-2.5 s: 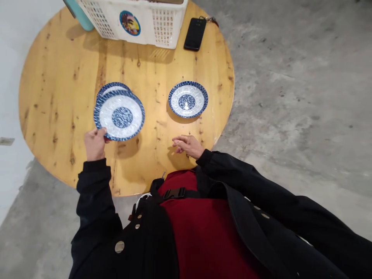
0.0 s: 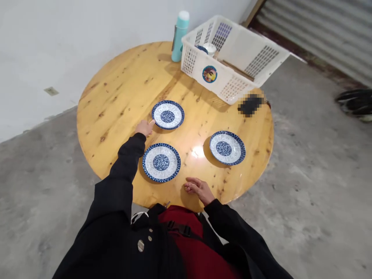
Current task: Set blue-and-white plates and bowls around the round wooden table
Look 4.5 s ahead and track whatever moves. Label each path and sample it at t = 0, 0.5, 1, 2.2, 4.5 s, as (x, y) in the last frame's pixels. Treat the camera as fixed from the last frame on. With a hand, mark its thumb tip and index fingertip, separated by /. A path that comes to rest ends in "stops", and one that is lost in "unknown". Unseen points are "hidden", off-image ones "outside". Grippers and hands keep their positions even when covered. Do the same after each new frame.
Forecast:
blue-and-white plate: (168, 115) (165, 115) (165, 110) (176, 174) (120, 108)
left hand: (154, 121)/(152, 130) (155, 122)/(154, 123) (149, 117)/(149, 124) (154, 172)/(149, 180) (110, 116)/(110, 117)
right hand: (187, 183)/(187, 180) (189, 185)/(189, 183) (195, 183)/(195, 181) (195, 182)/(189, 185) (182, 166)/(184, 164)

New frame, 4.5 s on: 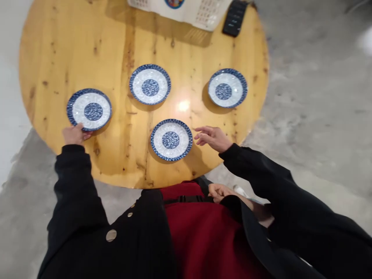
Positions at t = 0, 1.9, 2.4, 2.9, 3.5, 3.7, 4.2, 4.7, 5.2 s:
left hand: (84, 125)/(85, 127) (71, 125)/(79, 128) (76, 95)/(82, 88) (177, 76)/(177, 79) (214, 146)/(213, 150) (220, 156)/(219, 159) (207, 140)/(208, 142) (143, 110)/(144, 115) (139, 93)/(139, 103)
right hand: (196, 135)/(195, 132) (201, 140)/(203, 140) (213, 156)/(213, 153) (217, 175)/(213, 170) (236, 199)/(233, 205) (239, 206)/(237, 211) (239, 184)/(228, 182) (237, 184)/(225, 181) (230, 191)/(220, 188)

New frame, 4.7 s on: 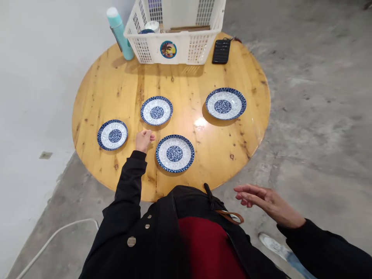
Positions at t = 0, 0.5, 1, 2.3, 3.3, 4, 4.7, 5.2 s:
blue-and-white plate: (156, 111) (154, 112) (154, 113) (191, 119) (158, 147) (137, 156) (107, 161) (70, 156)
left hand: (151, 130)/(152, 135) (148, 118)/(149, 125) (152, 124)/(153, 123) (168, 130)/(167, 133) (143, 152)/(143, 154) (131, 162)/(130, 163) (107, 169)/(107, 170) (82, 163)/(82, 163)
right hand: (240, 192)/(234, 193) (233, 200)/(228, 200) (223, 199)/(219, 200) (285, 161)/(267, 158) (225, 202)/(221, 191) (180, 193)/(184, 187) (174, 201)/(180, 194) (160, 210)/(169, 202)

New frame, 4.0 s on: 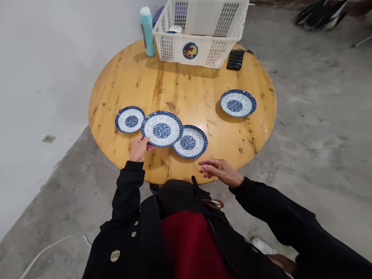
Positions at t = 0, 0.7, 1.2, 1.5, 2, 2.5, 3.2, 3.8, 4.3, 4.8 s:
blue-and-white plate: (162, 129) (129, 134) (93, 126) (91, 123) (83, 124) (93, 125) (90, 127) (86, 127) (100, 119) (101, 122)
left hand: (151, 138)/(150, 140) (124, 145)/(124, 146) (100, 137)/(100, 137) (98, 134)/(98, 134) (89, 135)/(89, 135) (94, 135)/(95, 136) (90, 138)/(90, 138) (87, 139)/(88, 139) (96, 130)/(97, 131) (98, 131)/(99, 132)
right hand: (200, 166)/(199, 166) (194, 172)/(195, 172) (182, 177)/(185, 177) (180, 180)/(184, 180) (183, 186)/(182, 189) (179, 197)/(178, 190) (164, 194)/(163, 188) (150, 204)/(150, 206) (151, 211)/(151, 209) (141, 212)/(143, 209)

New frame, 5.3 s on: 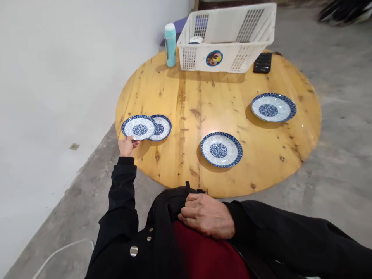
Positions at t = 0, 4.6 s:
blue-and-white plate: (138, 128) (147, 84)
left hand: (133, 137)/(134, 137) (140, 95)/(143, 96)
right hand: (183, 226)/(183, 224) (166, 172)/(165, 180)

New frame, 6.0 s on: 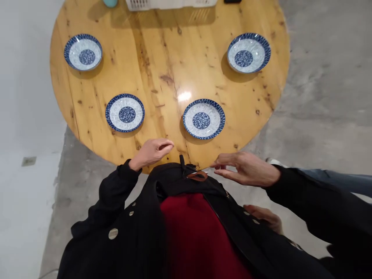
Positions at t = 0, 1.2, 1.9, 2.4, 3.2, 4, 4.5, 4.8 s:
left hand: (172, 149)/(174, 151) (187, 144)/(189, 146) (194, 132)/(194, 134) (209, 155)/(208, 154) (182, 200)/(179, 199) (182, 211)/(175, 212) unknown
right hand: (215, 172)/(211, 172) (224, 174)/(220, 174) (231, 173)/(227, 175) (224, 187)/(218, 187) (237, 191)/(232, 192) (252, 225)/(241, 218) (250, 226)/(233, 217) (332, 220)/(303, 205)

